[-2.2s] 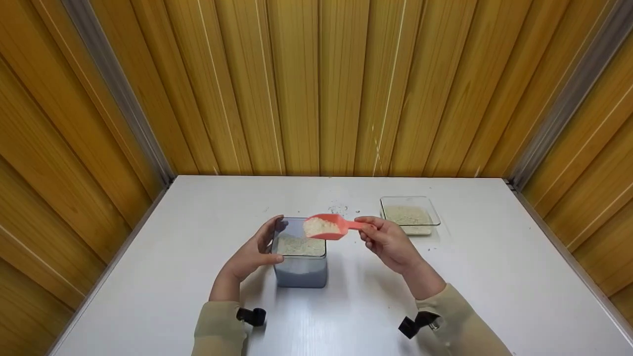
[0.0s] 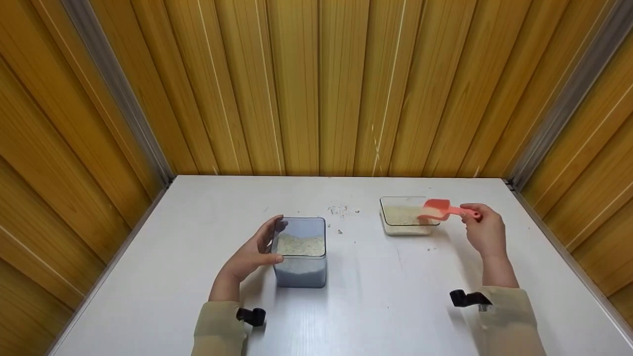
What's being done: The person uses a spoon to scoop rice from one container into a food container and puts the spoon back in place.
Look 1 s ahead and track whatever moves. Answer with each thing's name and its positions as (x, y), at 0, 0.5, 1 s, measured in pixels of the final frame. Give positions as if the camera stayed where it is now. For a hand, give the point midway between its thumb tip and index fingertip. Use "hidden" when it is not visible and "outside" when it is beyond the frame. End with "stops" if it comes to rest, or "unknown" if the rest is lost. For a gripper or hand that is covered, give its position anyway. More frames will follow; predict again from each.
red plastic scoop: (442, 210) (447, 205) (435, 192)

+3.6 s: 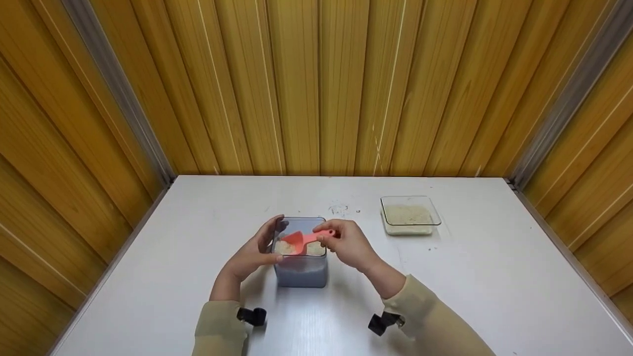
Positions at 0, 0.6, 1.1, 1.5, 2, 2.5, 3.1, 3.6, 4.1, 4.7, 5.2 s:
red plastic scoop: (300, 241) (306, 238) (312, 233) (325, 227) (378, 203) (419, 204) (436, 205) (449, 204) (377, 205) (307, 234) (300, 241)
right hand: (321, 238) (334, 235) (339, 234) (353, 228) (408, 209) (447, 208) (458, 208) (469, 209) (409, 209) (334, 229) (322, 237)

